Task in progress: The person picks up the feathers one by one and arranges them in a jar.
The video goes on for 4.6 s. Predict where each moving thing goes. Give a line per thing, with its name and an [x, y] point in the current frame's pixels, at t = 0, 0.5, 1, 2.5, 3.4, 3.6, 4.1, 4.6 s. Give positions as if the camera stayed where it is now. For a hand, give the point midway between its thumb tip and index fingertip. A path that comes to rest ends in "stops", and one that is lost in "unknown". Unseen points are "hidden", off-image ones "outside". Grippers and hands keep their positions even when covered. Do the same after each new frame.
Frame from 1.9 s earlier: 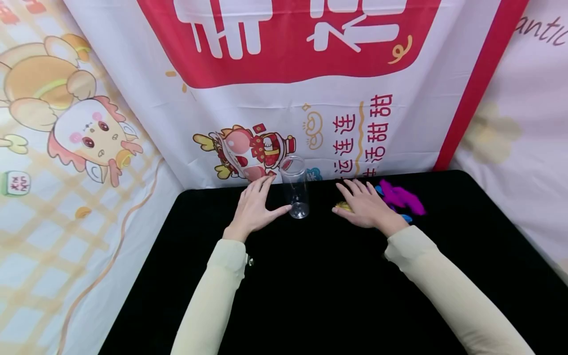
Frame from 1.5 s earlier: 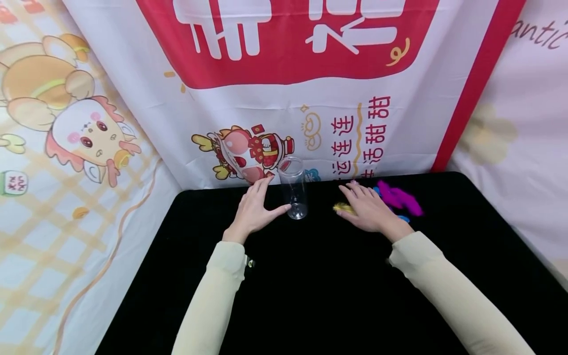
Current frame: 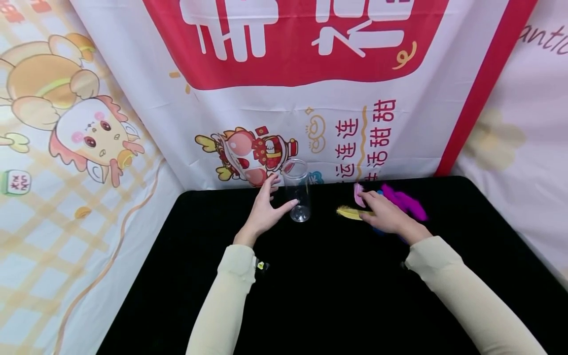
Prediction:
left hand: [281, 186] [285, 184] [286, 183] [290, 179] [293, 177] stops
right hand: [354, 204] [352, 208] [350, 209] [346, 212] [347, 214] [348, 214] [344, 212] [340, 206]

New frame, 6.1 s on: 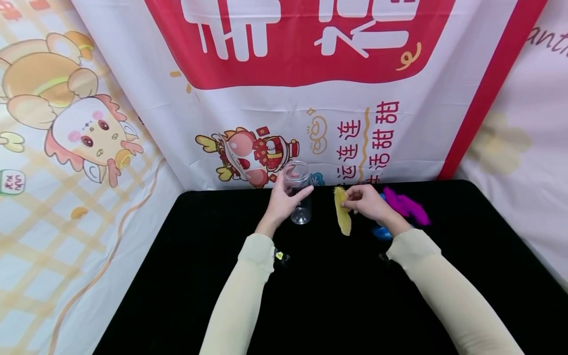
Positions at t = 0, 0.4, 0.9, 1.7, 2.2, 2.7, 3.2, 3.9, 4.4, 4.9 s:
yellow feather: [343, 211] [341, 210] [342, 208] [341, 203] [340, 201] [339, 196] [340, 193] [336, 191] [331, 185] [328, 182]
right hand: [337, 203] [337, 202] [338, 199] [335, 194] [335, 192] [335, 186] [336, 186] [334, 183] [328, 179] [325, 174]

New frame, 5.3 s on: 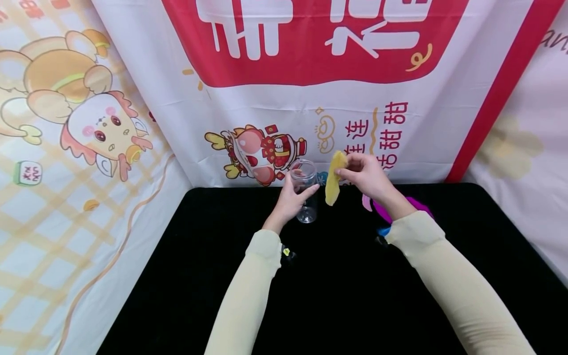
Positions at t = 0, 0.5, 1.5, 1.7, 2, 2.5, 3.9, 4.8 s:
yellow feather: [334, 177] [331, 173] [325, 165] [324, 164] [324, 161] [322, 160] [315, 152] [312, 149]
right hand: [333, 170] [330, 164] [324, 156] [324, 155] [324, 152] [321, 150] [316, 141] [313, 139]

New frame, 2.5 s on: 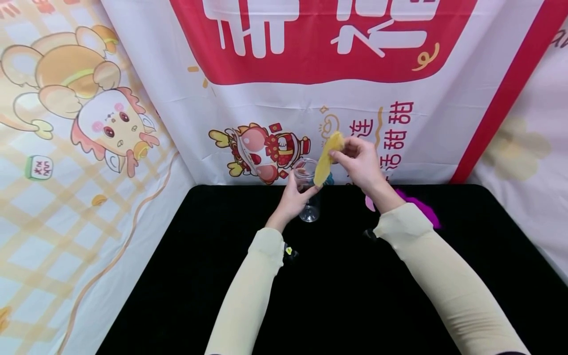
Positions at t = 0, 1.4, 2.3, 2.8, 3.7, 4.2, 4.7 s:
yellow feather: [326, 159] [319, 151] [317, 148] [315, 151] [313, 163] [312, 164] [311, 168]
right hand: [326, 149] [321, 140] [318, 138] [317, 143] [313, 156] [311, 156] [309, 160]

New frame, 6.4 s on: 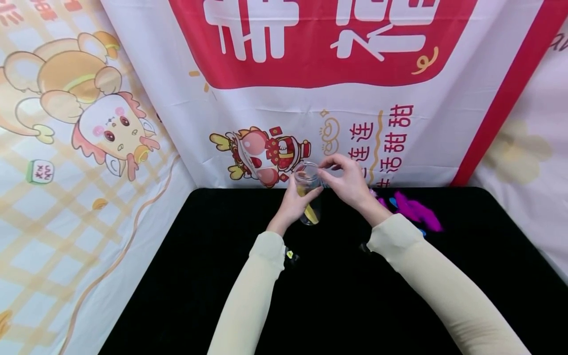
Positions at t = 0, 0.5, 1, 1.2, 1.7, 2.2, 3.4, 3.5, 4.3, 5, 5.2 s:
right hand: [314, 168] [325, 174] [330, 185] [337, 190] [349, 201] [363, 208] [388, 217] [391, 218] [403, 226] [406, 231] unknown

